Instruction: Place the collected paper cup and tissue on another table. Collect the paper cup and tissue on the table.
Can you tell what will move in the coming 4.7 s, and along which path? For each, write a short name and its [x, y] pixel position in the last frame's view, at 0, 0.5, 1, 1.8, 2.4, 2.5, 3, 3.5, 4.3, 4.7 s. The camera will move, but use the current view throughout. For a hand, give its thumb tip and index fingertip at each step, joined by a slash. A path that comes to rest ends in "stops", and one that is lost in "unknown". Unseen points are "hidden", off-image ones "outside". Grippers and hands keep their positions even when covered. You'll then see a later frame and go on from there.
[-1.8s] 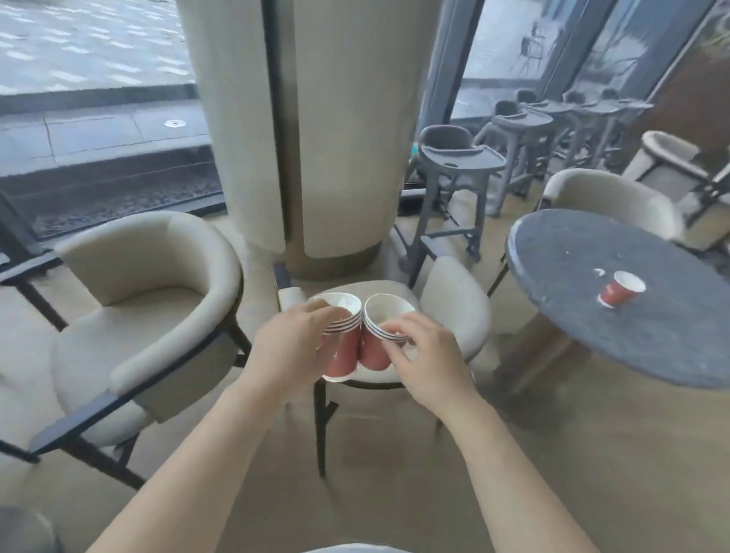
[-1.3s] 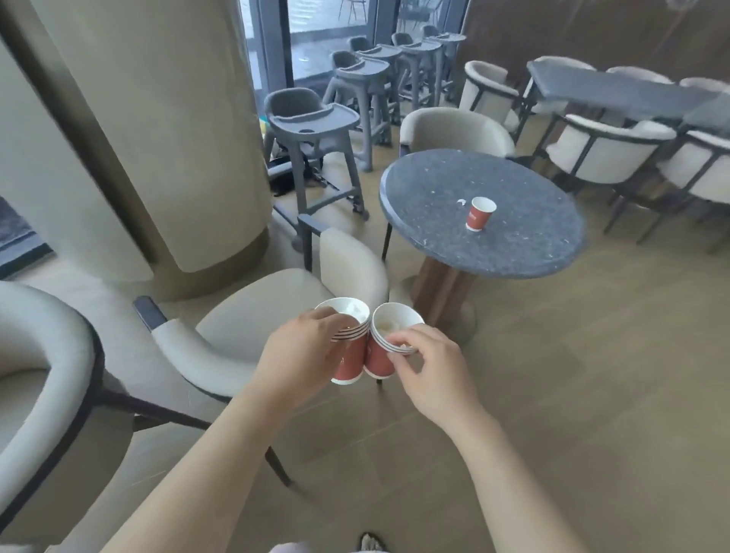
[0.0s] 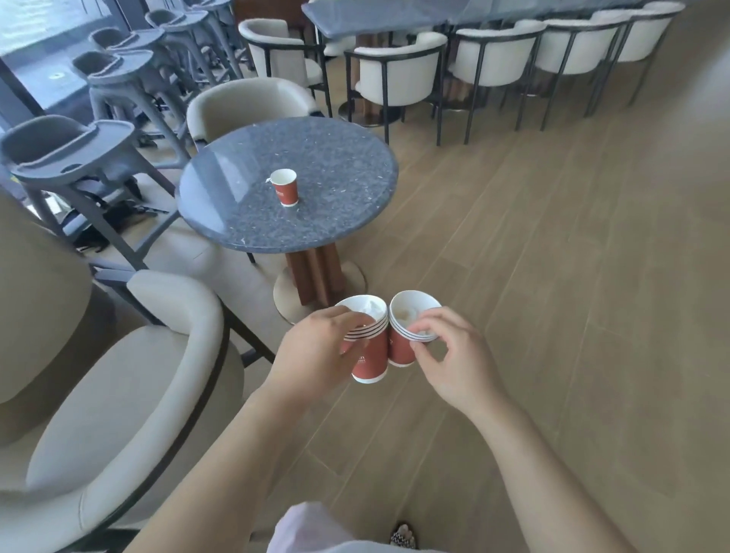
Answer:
stack of red paper cups: [367, 337] [391, 225] [405, 141] [417, 100] [332, 119] [324, 124] [319, 137] [319, 135] [309, 151] [313, 145]
stack of red paper cups: [408, 325] [418, 233] [429, 155] [432, 111] [343, 125] [334, 129] [318, 135] [319, 138] [306, 142] [310, 145]
left hand: [363, 335]/[373, 321] [386, 226]/[392, 219] [400, 145]/[407, 139] [416, 106]/[418, 101] [343, 124]/[339, 122] [336, 129]/[333, 126] [337, 149]/[331, 137] [328, 137]/[322, 137] [316, 147]/[315, 156] [315, 140]/[311, 149]
right hand: [416, 342]/[409, 333] [426, 235]/[422, 227] [432, 156]/[430, 150] [438, 105]/[437, 101] [351, 123]/[351, 121] [343, 127]/[343, 124] [329, 129]/[328, 128] [327, 132]/[322, 133] [315, 134]/[317, 138] [309, 136]/[306, 140]

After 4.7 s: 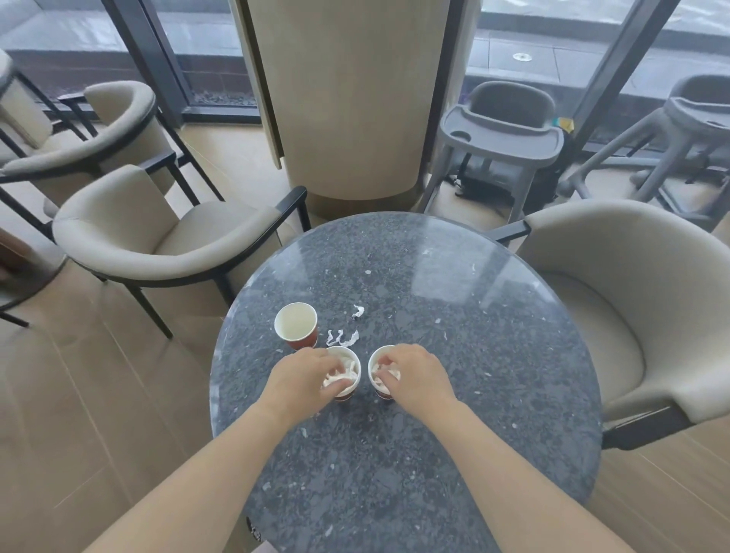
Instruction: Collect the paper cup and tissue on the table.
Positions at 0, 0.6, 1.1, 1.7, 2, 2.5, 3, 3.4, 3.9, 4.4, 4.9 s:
stack of red paper cups: [343, 372] [334, 367] [334, 367] [334, 367] [334, 367] [334, 367] [334, 367] [334, 367] [334, 367] [345, 374] [370, 374]
stack of red paper cups: [384, 371] [391, 371] [391, 371] [391, 371] [391, 371] [390, 369] [452, 372] [464, 371] [448, 367] [397, 349] [406, 367]
single red paper cup: [298, 325] [298, 325] [306, 321] [316, 317] [314, 327] [336, 317] [413, 353] [415, 385] [401, 383] [401, 383] [397, 390]
white tissue scraps: [346, 334] [346, 334] [341, 337] [361, 335] [378, 342] hidden hidden hidden hidden hidden hidden
left hand: [352, 376]/[344, 368] [324, 310]/[321, 298] [326, 304]/[321, 308] [329, 326]/[320, 310] [324, 342]/[315, 313] [345, 327]/[333, 287] [408, 365]/[414, 323] [408, 398]/[416, 354] [395, 394]/[397, 342] [357, 395]/[346, 338] [373, 392]/[369, 340]
right hand: [378, 364]/[377, 361] [368, 320]/[366, 312] [344, 344]/[336, 311] [364, 331]/[359, 333] [381, 343]/[377, 343] [390, 390]/[387, 370] [465, 379]/[461, 378] [473, 382]/[471, 378] [458, 372]/[456, 369] [409, 367]/[407, 363] [421, 380]/[415, 377]

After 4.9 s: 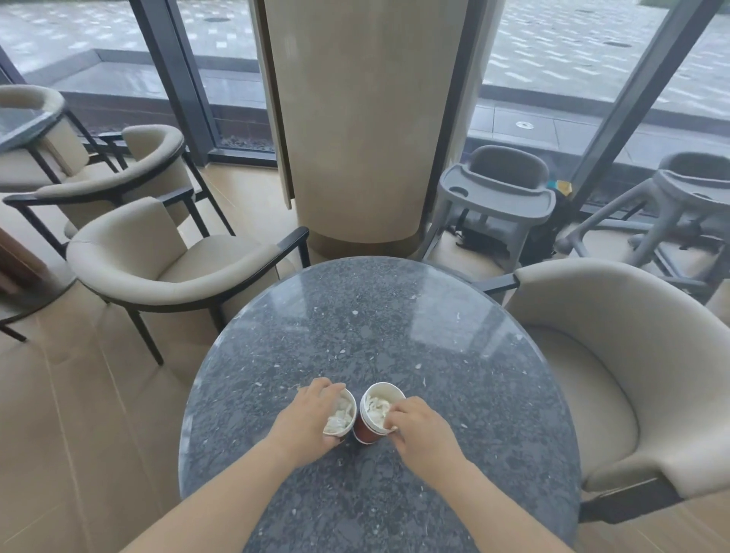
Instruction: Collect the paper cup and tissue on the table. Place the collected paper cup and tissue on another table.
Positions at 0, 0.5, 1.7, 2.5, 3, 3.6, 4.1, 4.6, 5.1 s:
stack of red paper cups: [340, 414] [337, 404] [348, 427] outside outside hidden hidden hidden hidden
stack of red paper cups: [378, 410] [378, 416] [399, 424] outside outside hidden hidden hidden hidden
left hand: [342, 433]/[343, 379] [331, 422]/[342, 411] [344, 428]/[364, 418] outside outside unknown
right hand: [390, 425]/[385, 422] [387, 434]/[380, 427] [401, 440]/[394, 422] outside outside unknown

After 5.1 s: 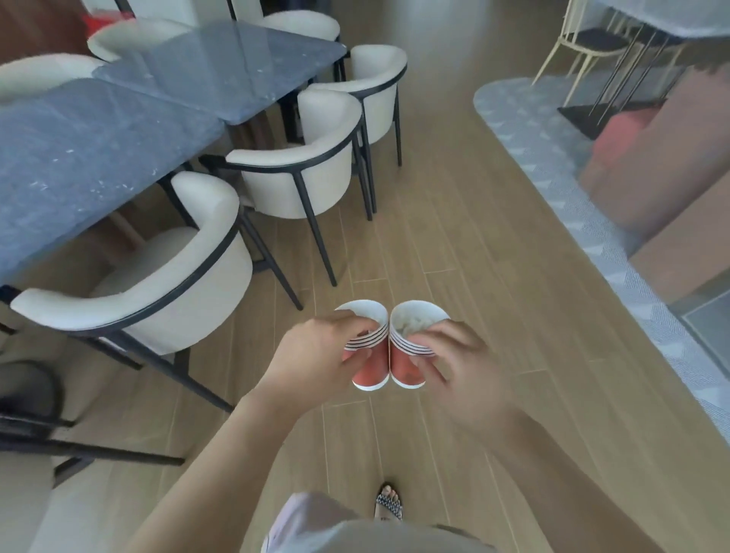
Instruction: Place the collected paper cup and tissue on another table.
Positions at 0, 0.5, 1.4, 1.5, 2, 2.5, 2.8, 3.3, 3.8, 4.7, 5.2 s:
stack of red paper cups: [367, 343] [377, 165] [439, 24] [440, 18] outside outside outside outside outside outside outside
stack of red paper cups: [413, 342] [405, 164] [456, 26] [455, 19] outside outside outside outside outside outside outside
left hand: [363, 351]/[378, 332] [373, 169]/[384, 160] [438, 27]/[444, 22] [439, 21]/[443, 17] outside outside outside outside outside outside outside
right hand: [421, 355]/[408, 336] [409, 170]/[401, 158] [456, 32]/[453, 27] [456, 26]/[453, 19] outside outside outside outside outside outside outside

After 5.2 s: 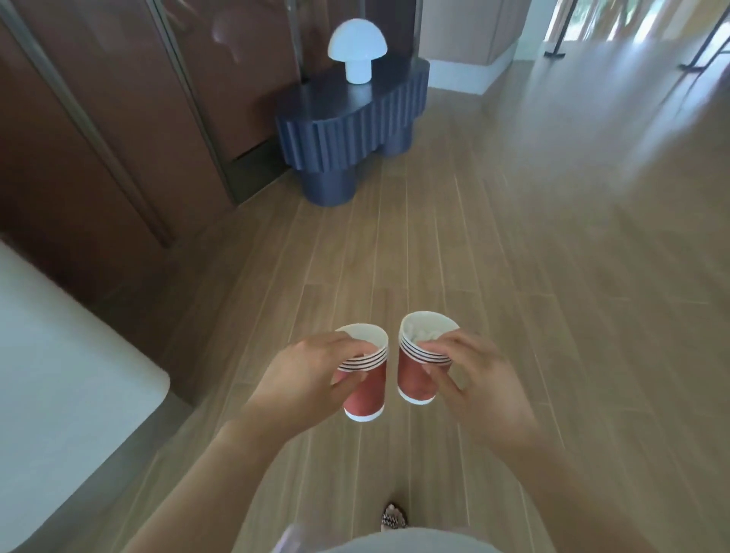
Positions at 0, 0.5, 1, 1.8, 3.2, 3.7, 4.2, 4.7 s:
stack of red paper cups: [364, 371] [293, 192] [315, 120] [331, 65] [320, 75] [323, 80] [322, 81] [322, 71]
stack of red paper cups: [422, 356] [323, 192] [336, 123] [345, 66] [329, 68] [329, 75] [329, 73] [329, 68]
left hand: [357, 375]/[372, 351] [288, 194]/[297, 189] [312, 119]/[318, 117] [331, 66]/[335, 63] [322, 76]/[322, 77] [322, 80]/[322, 81] [322, 81]/[322, 83] [326, 71]/[322, 73]
right hand: [435, 368]/[421, 350] [326, 192]/[319, 186] [341, 127]/[335, 115] [346, 68]/[343, 64] [335, 68]/[333, 68] [336, 73]/[332, 76] [335, 74]/[332, 74] [331, 68]/[329, 70]

